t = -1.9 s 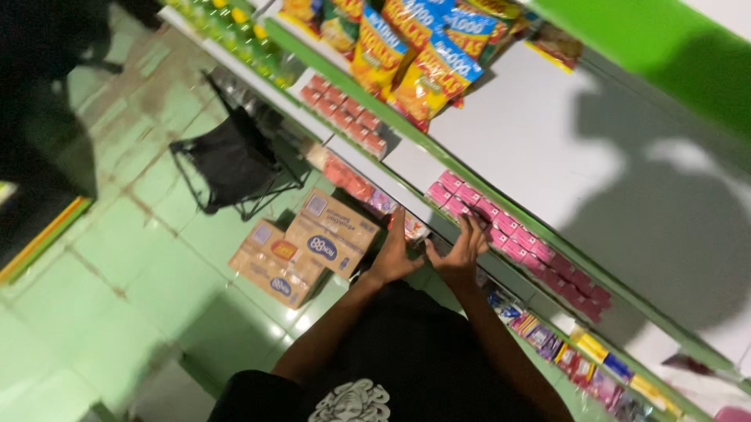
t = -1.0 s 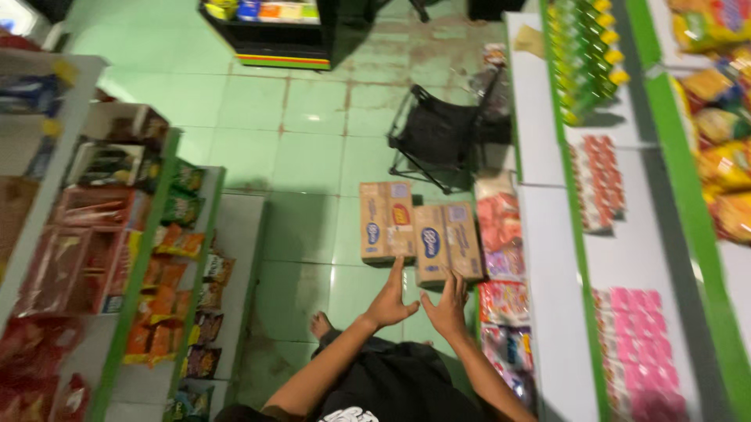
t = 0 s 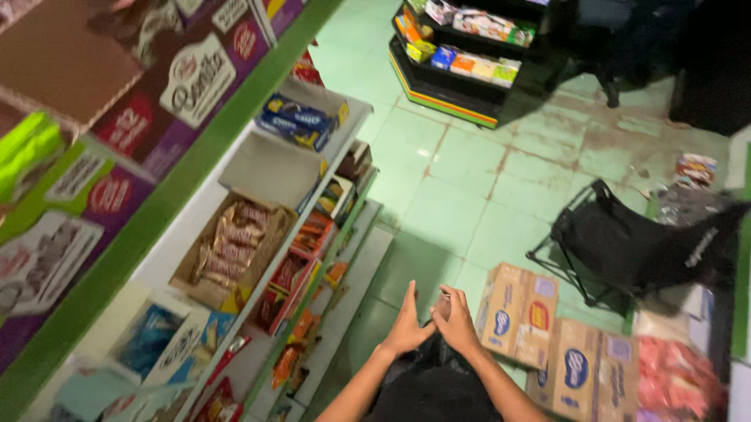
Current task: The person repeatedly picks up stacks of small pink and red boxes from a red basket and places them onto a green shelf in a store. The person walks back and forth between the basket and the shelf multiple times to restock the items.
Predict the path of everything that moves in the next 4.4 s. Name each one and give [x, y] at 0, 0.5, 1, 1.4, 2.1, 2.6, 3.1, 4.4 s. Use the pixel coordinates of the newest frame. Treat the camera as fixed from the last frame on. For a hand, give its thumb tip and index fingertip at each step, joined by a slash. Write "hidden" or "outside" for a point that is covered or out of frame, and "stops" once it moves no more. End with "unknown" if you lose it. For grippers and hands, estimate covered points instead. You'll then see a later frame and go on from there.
left hand: [437, 321]/[411, 281] [479, 200]/[459, 168] [499, 132]/[477, 108] [489, 59]/[470, 42] outside outside outside outside
right hand: [433, 309]/[442, 285] [473, 191]/[477, 174] [492, 131]/[492, 124] [484, 62]/[484, 58] outside outside outside outside

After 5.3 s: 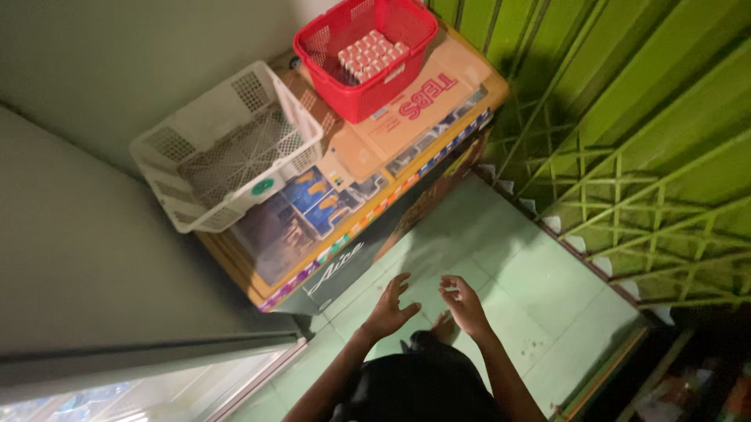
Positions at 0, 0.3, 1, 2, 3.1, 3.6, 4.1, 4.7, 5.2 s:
stack of small red and white boxes: [365, 73] [365, 73] [365, 73] [372, 66] [377, 89] [373, 65] [374, 43] [421, 176] [470, 310]
left hand: [419, 307]/[408, 273] [448, 241]/[435, 215] [416, 127]/[403, 115] [373, 52]/[359, 58] [381, 88]/[368, 84] [385, 66]/[366, 65] [389, 20]/[343, 23] [446, 165]/[406, 191] [515, 330]/[471, 345]
right hand: [441, 289]/[442, 279] [468, 227]/[465, 219] [449, 113]/[449, 110] [382, 63]/[375, 59] [385, 83]/[377, 88] [384, 59]/[365, 52] [396, 36]/[355, 52] [440, 160]/[390, 189] [500, 293]/[440, 334]

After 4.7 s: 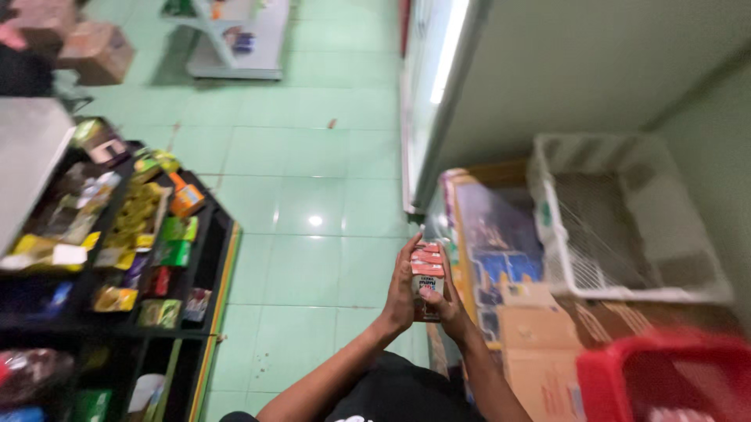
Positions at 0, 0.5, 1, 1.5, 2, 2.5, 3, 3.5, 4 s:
stack of small red and white boxes: [427, 277] [304, 223] [259, 133] [225, 70] [152, 13] outside outside outside outside
left hand: [407, 264]/[418, 234] [267, 210]/[288, 194] [225, 115]/[243, 109] [192, 53]/[207, 53] outside outside outside outside outside
right hand: [425, 293]/[437, 246] [293, 233]/[313, 194] [251, 129]/[257, 106] [217, 65]/[219, 51] [140, 5]/outside outside outside outside outside

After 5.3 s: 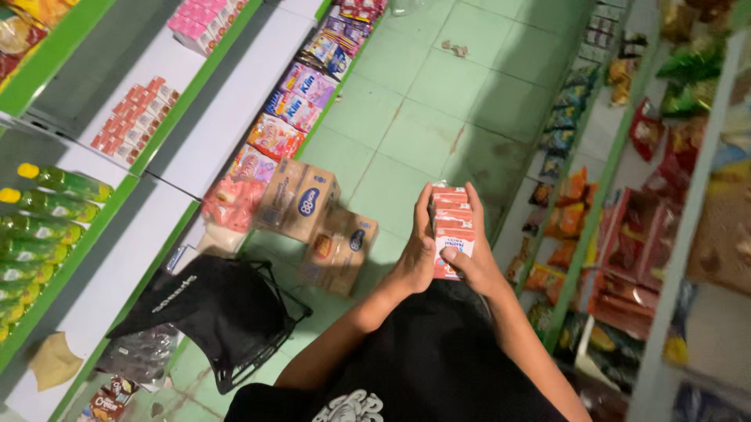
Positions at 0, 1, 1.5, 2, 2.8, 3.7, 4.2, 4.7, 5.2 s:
stack of small red and white boxes: [452, 232] [339, 38] [227, 28] [193, 52] [218, 70] [209, 62] [216, 75] [201, 59] [154, 31]
pair of small red and white boxes: hidden hidden outside [150, 50] [151, 84] [122, 57] stops
pair of small red and white boxes: hidden hidden hidden hidden hidden [155, 6] [141, 40] [121, 24] outside
left hand: [426, 244]/[427, 186] [329, 28]/[324, 30] [207, 26]/[207, 26] [173, 64]/[174, 72] [206, 83]/[208, 100] [192, 59]/[196, 63] [199, 75]/[205, 81] [192, 48]/[194, 65] [173, 17]/[151, 57]
right hand: [446, 251]/[469, 188] [342, 43]/[332, 23] outside [152, 52]/[143, 47] [146, 75]/[141, 80] [196, 59]/[193, 75] [166, 66]/[153, 60] [170, 68]/[138, 53] [156, 25]/[142, 33]

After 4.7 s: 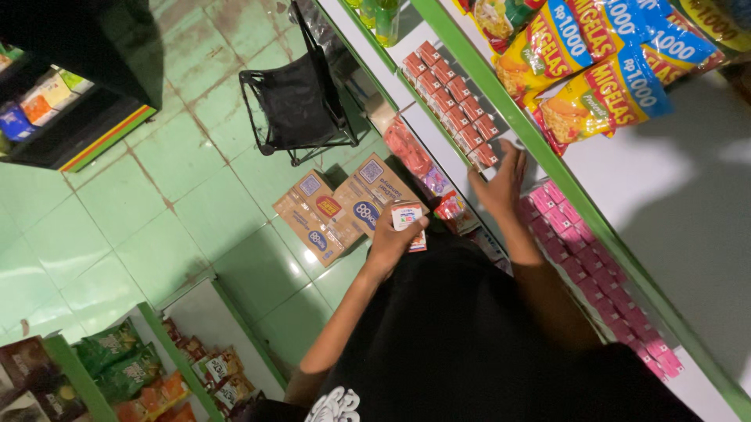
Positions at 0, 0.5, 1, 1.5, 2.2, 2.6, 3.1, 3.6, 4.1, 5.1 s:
stack of small red and white boxes: [410, 225] [496, 181] [488, 156] [489, 156] hidden hidden hidden hidden hidden hidden
left hand: [425, 222]/[416, 211] [473, 219]/[440, 169] [429, 227]/[400, 201] [408, 236]/[378, 219] [248, 324]/[232, 312] [157, 363]/[151, 356] [28, 283]/[28, 284] outside outside outside
right hand: [472, 171]/[502, 144] [502, 186]/[505, 165] [489, 154]/[507, 136] [474, 165]/[509, 123] [252, 263]/[247, 230] [189, 330]/[167, 306] [95, 266]/[77, 248] outside outside outside

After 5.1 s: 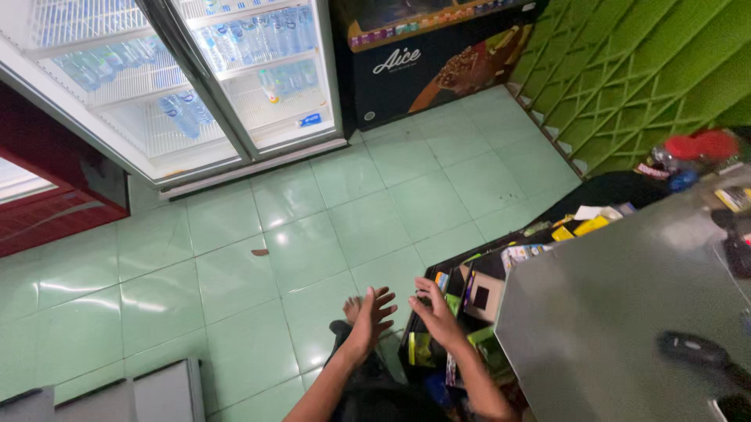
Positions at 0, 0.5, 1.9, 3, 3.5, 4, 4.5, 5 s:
left hand: [371, 289]/[388, 288] [329, 92]/[394, 100] outside outside outside outside outside outside
right hand: [412, 298]/[416, 279] [383, 102]/[386, 90] outside outside outside outside outside outside

